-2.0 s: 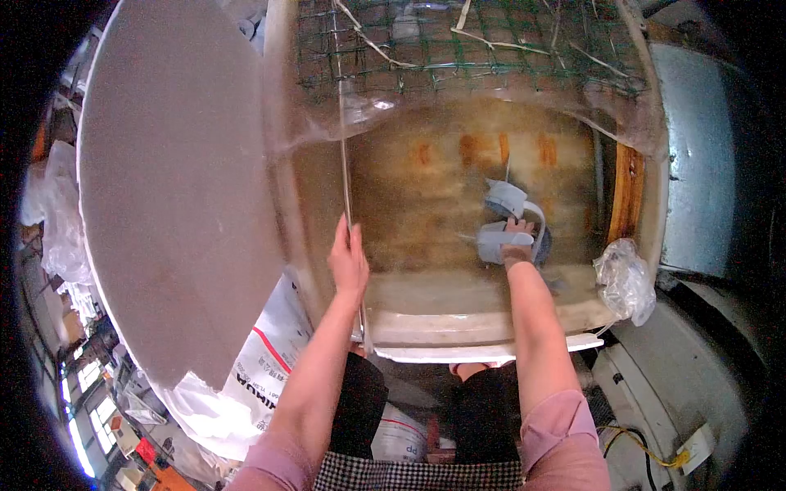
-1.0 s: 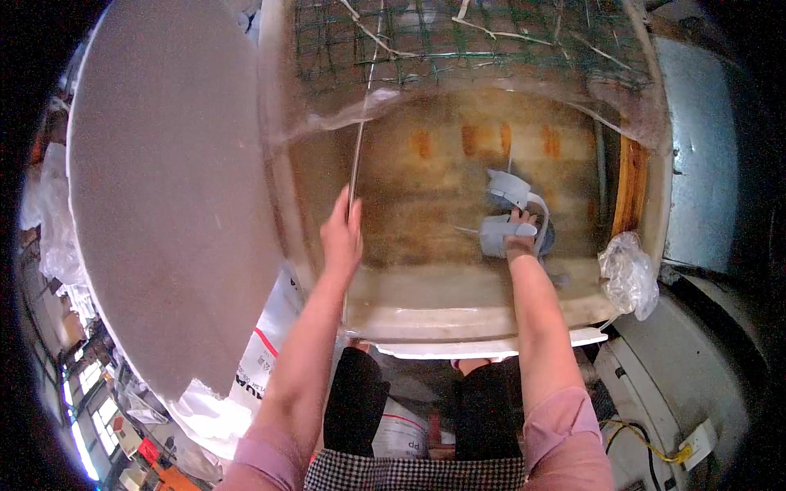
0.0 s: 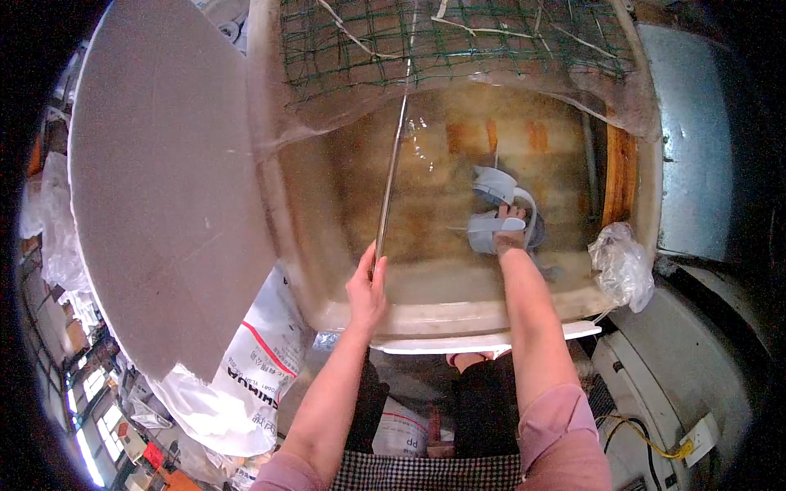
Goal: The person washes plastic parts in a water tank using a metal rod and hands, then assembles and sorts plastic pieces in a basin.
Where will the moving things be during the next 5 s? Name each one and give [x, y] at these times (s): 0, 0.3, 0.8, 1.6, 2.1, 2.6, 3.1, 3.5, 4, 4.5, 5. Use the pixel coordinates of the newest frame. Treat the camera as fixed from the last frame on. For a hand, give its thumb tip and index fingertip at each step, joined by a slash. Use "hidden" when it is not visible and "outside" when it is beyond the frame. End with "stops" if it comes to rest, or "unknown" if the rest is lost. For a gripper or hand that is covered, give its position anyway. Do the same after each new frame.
long thin metal rod: [392, 178] [349, 186] [333, 185] [355, 168] [371, 221] [414, 185] [386, 182] [330, 164] [366, 197] stops
grey plastic jug top with handle: [495, 185] [496, 185] [496, 185] [495, 184] [493, 185] [495, 185] [494, 185] [480, 181] [462, 187] [434, 213] [448, 216]
grey plastic jug top with handle: [486, 232] [482, 231] [481, 229] [486, 229] [488, 228] [490, 228] [489, 226] [478, 222] [455, 269] stops
left hand: [382, 263]/[374, 247] [365, 237]/[357, 226] [342, 271]/[332, 256] [360, 220]/[351, 205] [348, 317]/[338, 296] [390, 255]/[381, 237] [370, 217]/[361, 204] [321, 216]/[308, 211] [451, 205]/[445, 170] [428, 242]/[430, 218] [447, 248]/[460, 223]
right hand: [496, 222]/[504, 205] [500, 220]/[506, 205] [498, 222]/[503, 209] [500, 221]/[504, 211] [496, 219]/[500, 212] [497, 217]/[503, 208] [499, 216]/[503, 205] [490, 208]/[491, 204] [476, 223]/[472, 213] [466, 217]/[488, 218] [462, 209]/[471, 211]

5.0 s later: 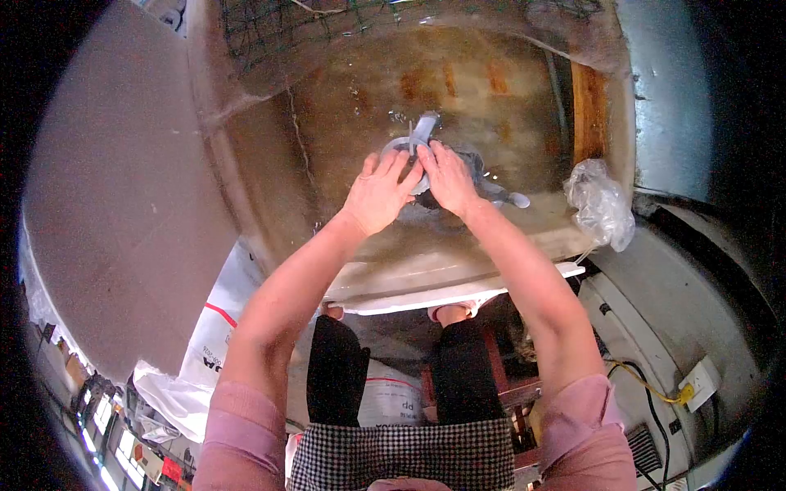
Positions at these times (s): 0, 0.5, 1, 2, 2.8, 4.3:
grey plastic jug top with handle: [407, 163] [407, 148] [412, 141] [330, 117] hidden hidden
grey plastic jug top with handle: [467, 172] [467, 172] [467, 172] [467, 172] [467, 172] [378, 180]
left hand: [409, 197]/[420, 168] [421, 186]/[420, 154] [424, 180]/[421, 146] [320, 146]/[322, 153] [391, 122]/[366, 102] [386, 208]/[371, 180]
right hand: [420, 154]/[431, 155] [423, 138]/[429, 128] [429, 129]/[425, 130] [600, 89]/[612, 49] [652, 120]/[665, 87] [394, 170]/[407, 164]

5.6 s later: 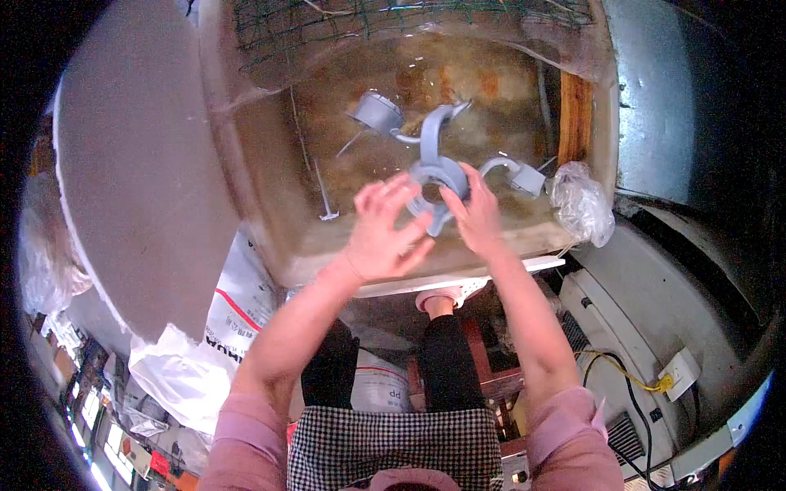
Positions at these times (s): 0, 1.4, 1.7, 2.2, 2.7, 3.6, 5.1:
grey plastic jug top with handle: [377, 114] [369, 142] [378, 155] [387, 171] [413, 131] hidden hidden
grey plastic jug top with handle: [527, 179] [527, 179] [527, 179] [527, 179] [527, 179] [504, 150] [467, 159]
left hand: [423, 241]/[430, 215] [361, 171]/[349, 148] [397, 187]/[386, 156] [405, 198]/[392, 174] [403, 155]/[395, 144] [454, 194]/[463, 153] [462, 194]/[458, 181]
right hand: [440, 193]/[464, 165] [391, 131]/[392, 128] [401, 149]/[403, 139] [402, 172]/[408, 155] [445, 126]/[442, 113] [501, 181]/[497, 154] [465, 173]/[489, 159]

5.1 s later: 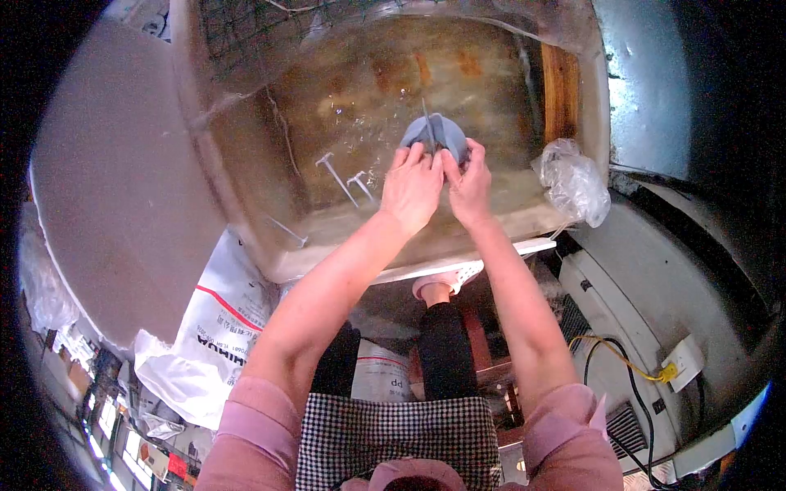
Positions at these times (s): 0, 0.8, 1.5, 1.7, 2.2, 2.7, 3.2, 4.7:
grey plastic jug top with handle: [434, 141] [474, 109] hidden hidden hidden hidden hidden hidden
bunch of grey plastic sprues: [349, 183] [349, 183] [349, 183] [349, 183] [349, 183] [356, 173] [334, 171] hidden
left hand: [437, 178]/[432, 165] [346, 187]/[322, 166] [299, 163]/[277, 157] [305, 162]/[290, 152] [295, 234]/[295, 228] [346, 181]/[330, 177] [385, 176]/[383, 167] [169, 367]/[158, 360]
right hand: [439, 156]/[465, 140] [485, 122]/[491, 121] [385, 15]/[387, 21] [369, 28]/[379, 20] [461, 101]/[467, 95] [357, 179]/[367, 180] [403, 143]/[362, 150] [287, 175]/[293, 164]

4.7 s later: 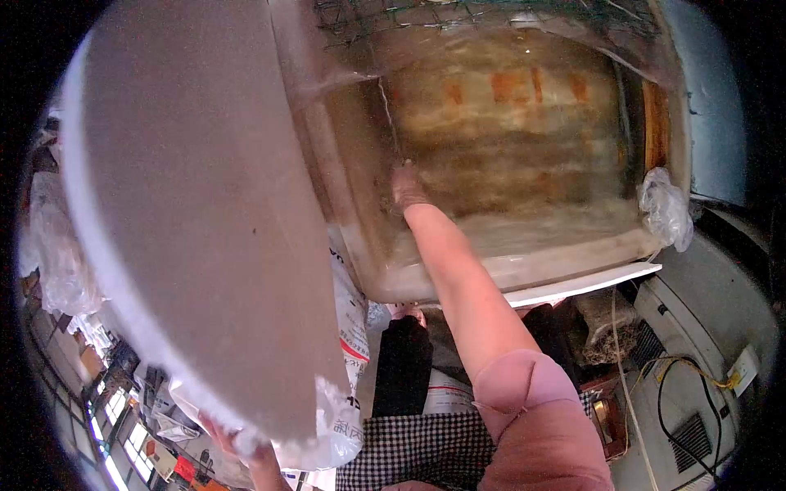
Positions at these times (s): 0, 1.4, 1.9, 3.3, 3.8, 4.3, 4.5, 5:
long thin metal rod: [392, 125] [387, 138] [465, 137] hidden hidden hidden hidden hidden
left hand: [230, 401]/[215, 391] [402, 354]/[393, 325] [471, 197]/[458, 211] unknown
right hand: [385, 182]/[390, 171] [388, 195]/[389, 198] [451, 220]/[450, 207] unknown

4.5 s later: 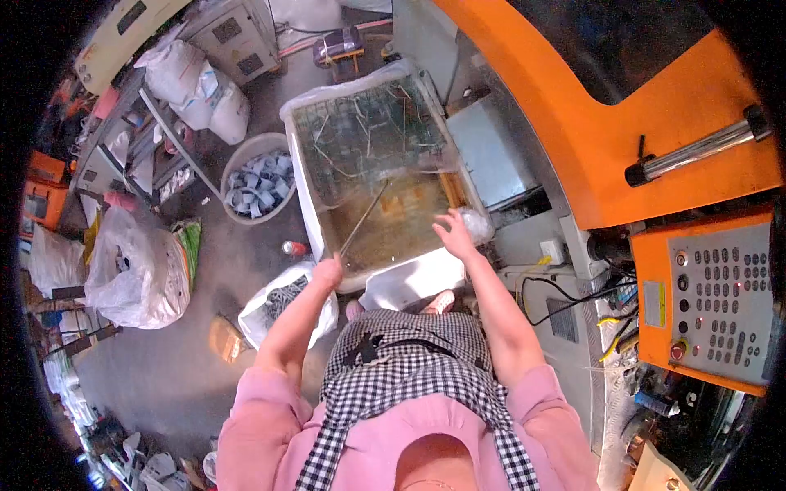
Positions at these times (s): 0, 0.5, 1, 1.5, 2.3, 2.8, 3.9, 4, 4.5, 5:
long thin metal rod: [364, 218] [393, 215] [386, 214] [406, 213] [398, 212] [421, 215] [412, 219] [408, 215] [407, 202] [410, 201]
left hand: [337, 266]/[334, 259] [370, 275]/[367, 261] [380, 266]/[376, 254] [394, 268]/[391, 255] [414, 258]/[402, 247] [400, 295]/[397, 289] [386, 300]/[383, 294] [385, 300]/[382, 293] stops
right hand: [433, 236]/[436, 225] [438, 265]/[437, 262] [437, 273]/[437, 272] [440, 271]/[441, 270] [403, 243]/[405, 240] [455, 267]/[456, 257] [451, 265]/[450, 254] [440, 254]/[440, 245] [432, 238]/[432, 228] [431, 236]/[432, 228]

